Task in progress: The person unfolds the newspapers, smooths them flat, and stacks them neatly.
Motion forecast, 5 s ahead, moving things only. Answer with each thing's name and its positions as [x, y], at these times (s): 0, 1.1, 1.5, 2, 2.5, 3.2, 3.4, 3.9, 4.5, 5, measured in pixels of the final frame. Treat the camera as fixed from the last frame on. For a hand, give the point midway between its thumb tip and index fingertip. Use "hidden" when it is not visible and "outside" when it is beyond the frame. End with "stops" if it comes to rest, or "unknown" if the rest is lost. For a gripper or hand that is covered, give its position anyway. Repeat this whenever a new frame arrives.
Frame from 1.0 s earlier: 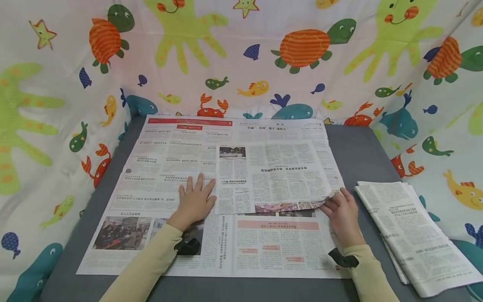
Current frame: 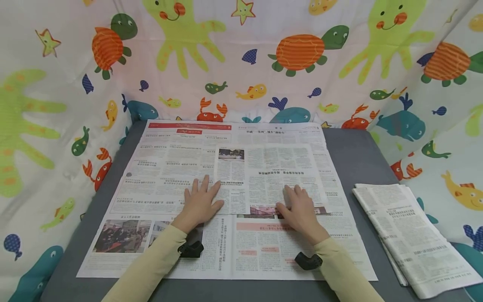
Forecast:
newspaper with city skyline photos: [270, 178] [256, 186] [253, 179] [254, 173] [247, 174] [251, 180] [252, 180] [251, 180] [251, 180] [246, 185]
left hand: [222, 189] [225, 192] [226, 199] [228, 199] [211, 180] [210, 184] [210, 184] [209, 181] [209, 180] [211, 185]
right hand: [285, 192] [276, 198] [289, 179] [251, 186] [245, 199] [222, 210] [209, 210] [209, 208] [219, 198] [249, 176]

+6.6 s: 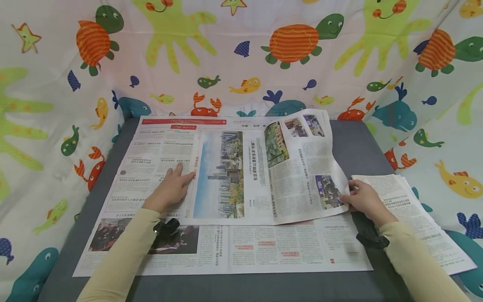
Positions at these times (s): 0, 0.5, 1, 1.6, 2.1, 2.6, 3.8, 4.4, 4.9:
newspaper with city skyline photos: [266, 174] [254, 170] [254, 170] [255, 166] [252, 167] [252, 168] [255, 173] [256, 183] [258, 186]
left hand: [194, 176] [188, 179] [210, 174] [234, 178] [207, 176] [204, 176] [180, 181] [180, 181] [252, 207]
right hand: [345, 191] [340, 193] [318, 160] [249, 175] [293, 171] [295, 171] [261, 199] [261, 185] [280, 159]

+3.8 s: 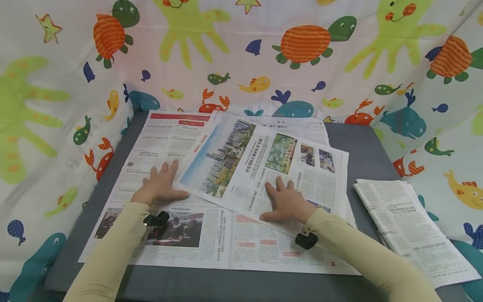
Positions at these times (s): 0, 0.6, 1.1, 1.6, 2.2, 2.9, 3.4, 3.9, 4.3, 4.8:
newspaper with city skyline photos: [260, 172] [261, 182] [263, 185] [251, 188] [248, 190] [252, 184] stops
left hand: [186, 177] [186, 176] [256, 205] [237, 202] [231, 179] unknown
right hand: [265, 198] [266, 185] [286, 159] [288, 165] [294, 202] [295, 211] [278, 193] [203, 201] [194, 196] [195, 196]

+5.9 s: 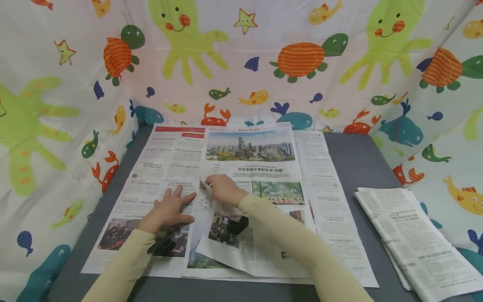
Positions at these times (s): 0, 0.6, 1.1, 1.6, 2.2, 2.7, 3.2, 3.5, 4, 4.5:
newspaper with city skyline photos: [251, 190] [260, 192] [279, 195] [288, 195] [267, 195] [253, 195] [253, 195] [252, 195] [242, 195] [237, 195]
left hand: [197, 205] [197, 206] [191, 203] [221, 182] [197, 181] [183, 179] unknown
right hand: [211, 188] [280, 158] [351, 169] [370, 188] [363, 195] [359, 199] unknown

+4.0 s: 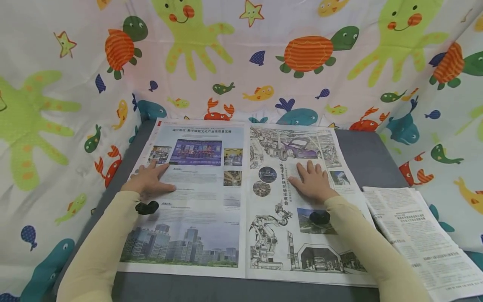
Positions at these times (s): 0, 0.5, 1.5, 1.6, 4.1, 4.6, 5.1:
newspaper with city skyline photos: [244, 193] [239, 192] [237, 192] [231, 223] stops
folded newspaper with red masthead: [419, 239] [419, 239] [419, 239] [419, 239] [415, 229] [387, 211] [256, 167]
left hand: [175, 176] [169, 174] [169, 172] [182, 168] [175, 173] stops

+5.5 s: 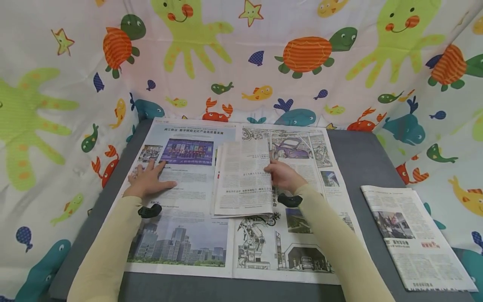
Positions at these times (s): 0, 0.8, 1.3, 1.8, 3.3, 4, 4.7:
folded newspaper with red masthead: [244, 179] [246, 180] [245, 177] [245, 178] [271, 181] stops
left hand: [173, 172] [197, 174] unknown
right hand: [263, 162] [269, 154] [222, 193] [224, 190] [328, 194] [302, 191] [301, 188]

